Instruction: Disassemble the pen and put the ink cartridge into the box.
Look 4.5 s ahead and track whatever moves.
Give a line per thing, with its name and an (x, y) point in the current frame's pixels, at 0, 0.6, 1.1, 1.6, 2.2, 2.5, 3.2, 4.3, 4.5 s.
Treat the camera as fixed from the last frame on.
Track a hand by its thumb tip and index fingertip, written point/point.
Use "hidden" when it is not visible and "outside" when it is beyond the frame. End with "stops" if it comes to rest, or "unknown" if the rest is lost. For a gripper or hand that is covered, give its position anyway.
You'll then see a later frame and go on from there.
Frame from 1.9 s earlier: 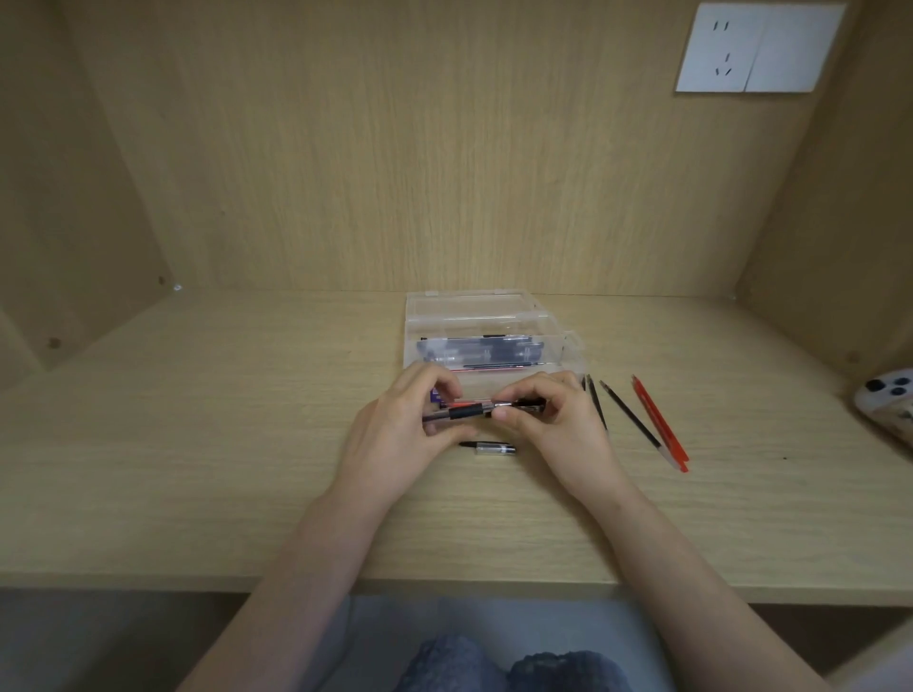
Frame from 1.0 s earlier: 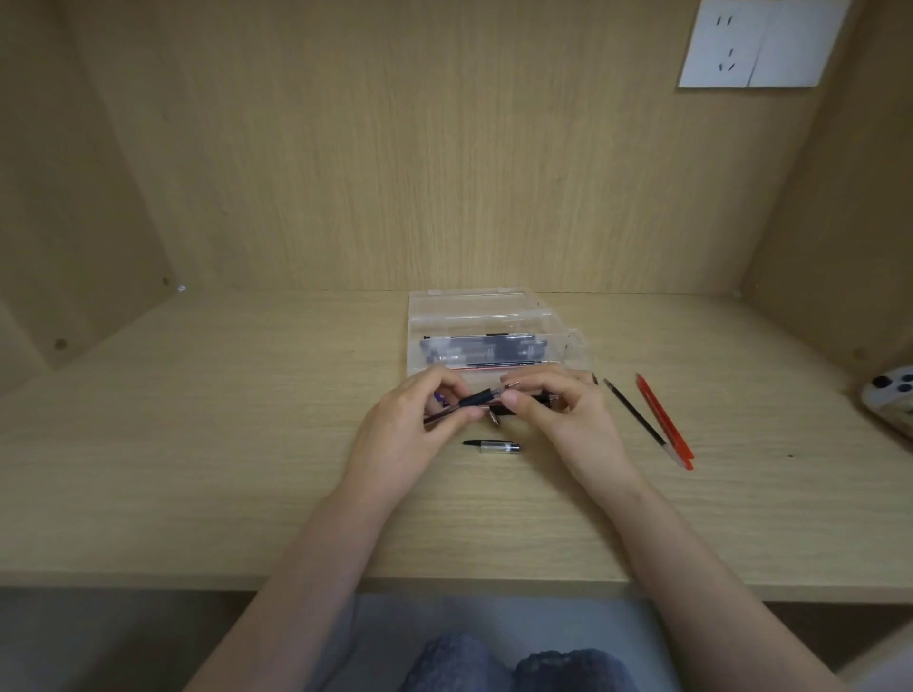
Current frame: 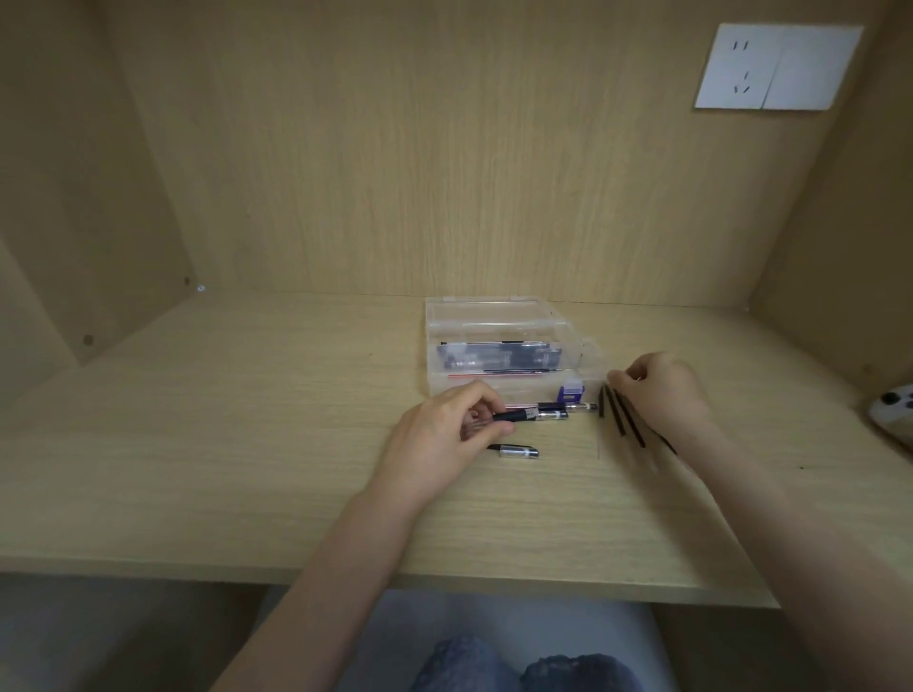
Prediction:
clear pen barrel with black grip: (485, 419) (486, 421) (486, 421) (482, 415) (472, 402) stops
red ink refill: (495, 375) (495, 375) (526, 393) (528, 362) (565, 380) (579, 372) (573, 378) (472, 405) (473, 404)
left hand: (514, 428)/(503, 417) (515, 429)/(503, 418) (516, 430)/(503, 418) (511, 420)/(499, 412) (496, 405)/(500, 389) stops
right hand: (615, 371)/(622, 389) (515, 356)/(525, 369) (512, 361)/(546, 387) (548, 353)/(544, 343) (621, 348)/(604, 350) (640, 351)/(625, 356) (631, 351)/(616, 361) (506, 430)/(489, 413) (500, 428)/(493, 413)

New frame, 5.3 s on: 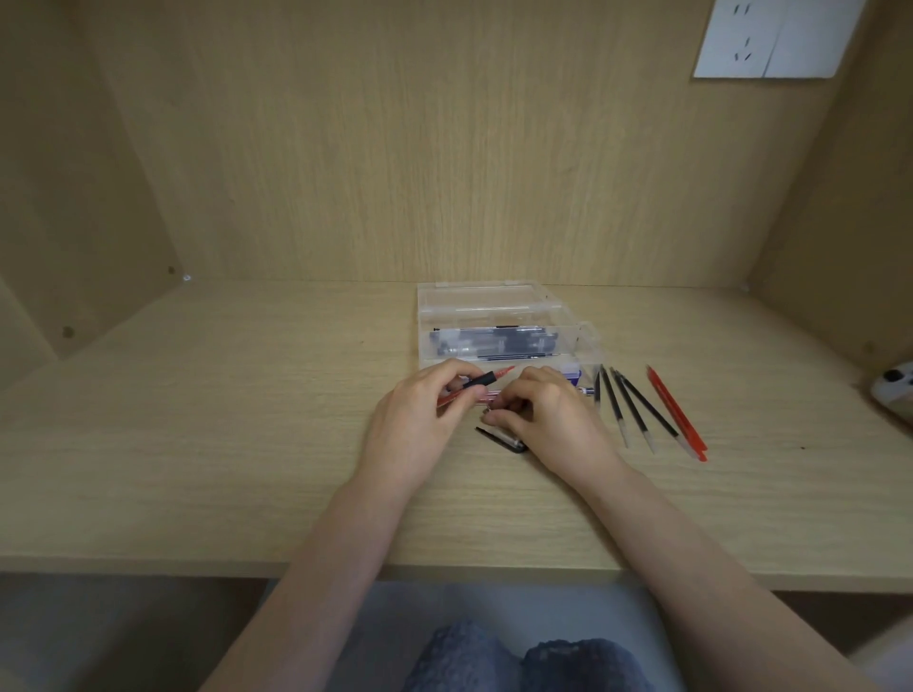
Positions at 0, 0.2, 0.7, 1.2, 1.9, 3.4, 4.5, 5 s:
clear pen barrel with black grip: (459, 390) (458, 388) (452, 395) (454, 398) (465, 400) (459, 395) (473, 405) (473, 410)
clear pen cap with black clip: (502, 439) (502, 439) (502, 439) (502, 439) (502, 439) (502, 439) (537, 400) (529, 404)
metal pen tip cone: (485, 417) (487, 414) (524, 383) (509, 392) (509, 396) (514, 386) (520, 401) hidden
left hand: (483, 391)/(487, 379) (480, 390)/(480, 373) (479, 401)/(481, 385) (484, 407)/(482, 390) (493, 409)/(492, 390) (487, 402)/(488, 383) (499, 416)/(500, 396) (494, 416)/(499, 397)
right hand: (483, 411)/(493, 405) (487, 410)/(493, 407) (523, 387)/(522, 376) (511, 392)/(503, 388) (510, 379)/(510, 402) (522, 367)/(523, 404) (529, 405)/(523, 395) (524, 411)/(518, 403)

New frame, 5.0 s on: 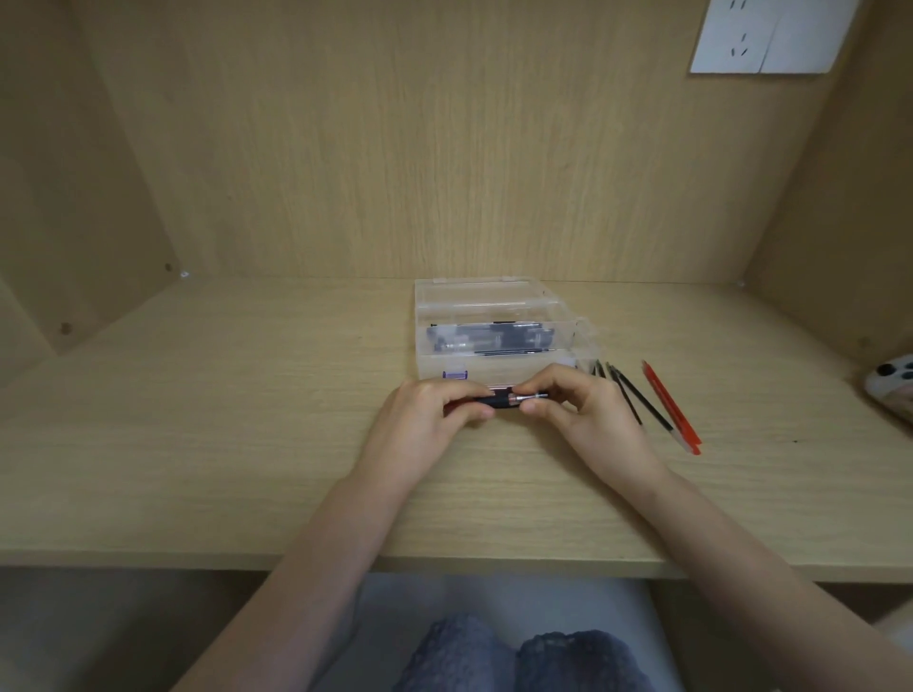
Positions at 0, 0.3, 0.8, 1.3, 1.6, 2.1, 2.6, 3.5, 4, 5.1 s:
clear pen barrel with black grip: (468, 402) (471, 375) (475, 306) (482, 321) stops
clear pen cap with black clip: (525, 398) (519, 364) (512, 307) (508, 317) stops
clear pen cap with black clip: hidden (536, 393) (536, 393) (536, 393) (536, 393) (536, 393) (538, 400) (535, 391) (533, 392) (511, 415)
left hand: (490, 410)/(495, 391) (490, 385)/(492, 370) (478, 314)/(488, 302) (487, 356)/(501, 353) (446, 320)/(438, 296) (497, 342)/(499, 326) (525, 406)/(526, 383) (521, 392)/(523, 388) (517, 388)/(515, 385) (510, 405)/(504, 390)
right hand: (520, 406)/(514, 397) (532, 376)/(540, 340) (550, 363)/(538, 371) (552, 370)/(540, 369) (552, 367)/(538, 371) (543, 378)/(533, 377) (527, 400)/(526, 395) (519, 400)/(523, 389) (517, 402)/(517, 391) (513, 400)/(512, 399)

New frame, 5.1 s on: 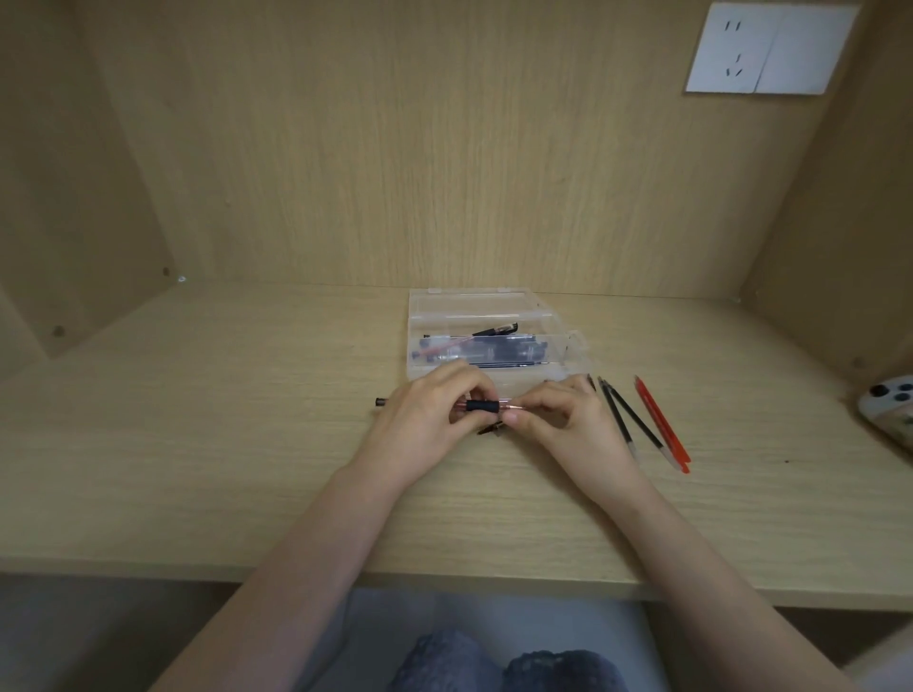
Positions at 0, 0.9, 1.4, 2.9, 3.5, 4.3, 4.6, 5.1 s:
clear pen barrel with black grip and label: (456, 405) (459, 404) (459, 404) (453, 385) (456, 384) (464, 393) (464, 393) (452, 369)
metal pen tip cone: (509, 407) (519, 406) (521, 402) (546, 374) (511, 414) stops
red ink refill: (458, 405) (460, 404) (460, 404) (470, 381) (469, 381) (637, 365) (638, 421) hidden
left hand: (498, 418)/(492, 404) (498, 421)/(485, 395) (497, 415)/(484, 397) (475, 379)/(469, 388) (477, 379)/(473, 385) (491, 391)/(486, 392) (490, 391)/(485, 393) (467, 361)/(460, 372)
right hand: (502, 414)/(500, 413) (511, 416)/(514, 401) (511, 410)/(514, 398) (548, 372)/(543, 372) (512, 409)/(505, 400) (655, 286)/(639, 300) (610, 352)/(618, 374) (506, 344)/(512, 364)

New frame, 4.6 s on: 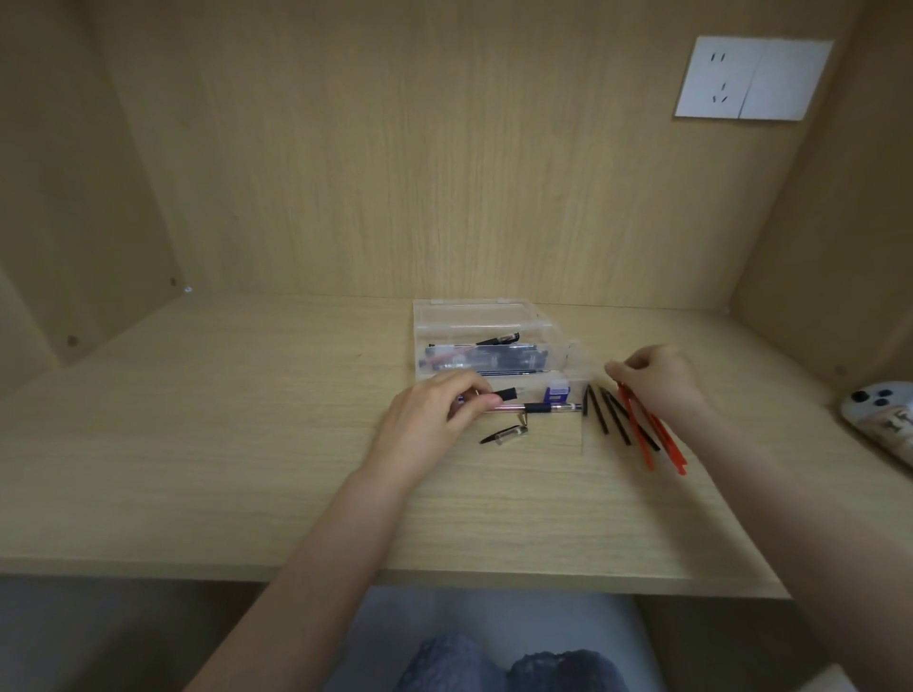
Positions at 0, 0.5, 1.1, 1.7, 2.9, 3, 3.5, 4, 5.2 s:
clear pen barrel with black grip and label: (472, 399) (461, 377) (459, 376) (458, 378) (462, 385) (462, 386) (459, 389) stops
metal pen tip cone: (522, 419) (522, 419) (522, 419) (522, 419) (522, 419) (522, 419) (522, 419) (522, 419) (532, 387)
black ink refill with clear end: hidden hidden hidden (516, 349) (571, 358) (570, 360) (565, 365) (510, 375) (510, 390)
left hand: (498, 397)/(493, 399) (475, 369)/(469, 379) (473, 367)/(468, 376) (472, 368)/(467, 378) (481, 384)/(478, 384) (481, 383)/(478, 383) (483, 388)/(477, 387) (486, 388)/(476, 385) (488, 403)/(479, 391)
right hand: (608, 360)/(616, 381) (510, 353)/(516, 372) (497, 359)/(521, 388) (526, 357)/(522, 350) (610, 343)/(584, 348) (608, 343)/(581, 349) (599, 347)/(573, 355) (529, 406)/(537, 412) (532, 395)/(528, 382)

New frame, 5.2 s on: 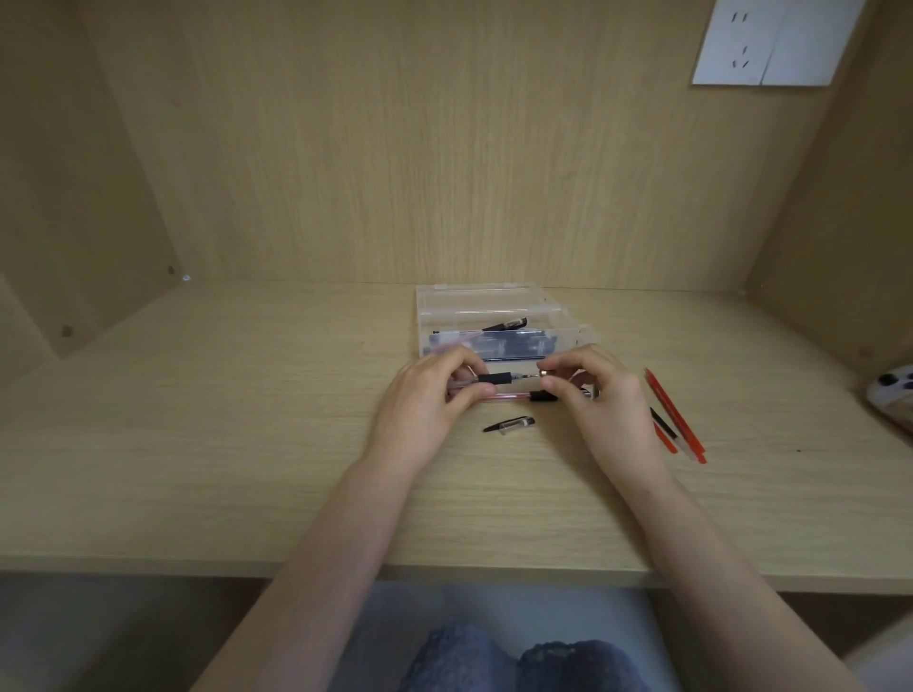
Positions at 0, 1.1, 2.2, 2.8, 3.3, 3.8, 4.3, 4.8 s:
clear pen barrel with black grip and label: (468, 381) (478, 384) (477, 381) (479, 387) (466, 371) (470, 379) (480, 395) (463, 321)
clear pen cap with black clip: (509, 424) (509, 424) (509, 424) (509, 424) (517, 413) (548, 372) (533, 394) (510, 308)
metal pen tip cone: (542, 374) (529, 380) (528, 373) (529, 384) (521, 360) (520, 372) hidden hidden
left hand: (496, 390)/(486, 378) (505, 396)/(494, 379) (504, 392)/(493, 379) (508, 398)/(496, 386) (492, 378)/(482, 367) (497, 391)/(489, 374) (507, 407)/(499, 397) (471, 324)/(479, 313)
right hand: (542, 382)/(538, 369) (529, 372)/(527, 374) (532, 369)/(529, 387) (527, 383)/(524, 383) (509, 422)/(509, 407) (539, 381)/(541, 362) (519, 405)/(522, 391) (532, 374)/(526, 379)

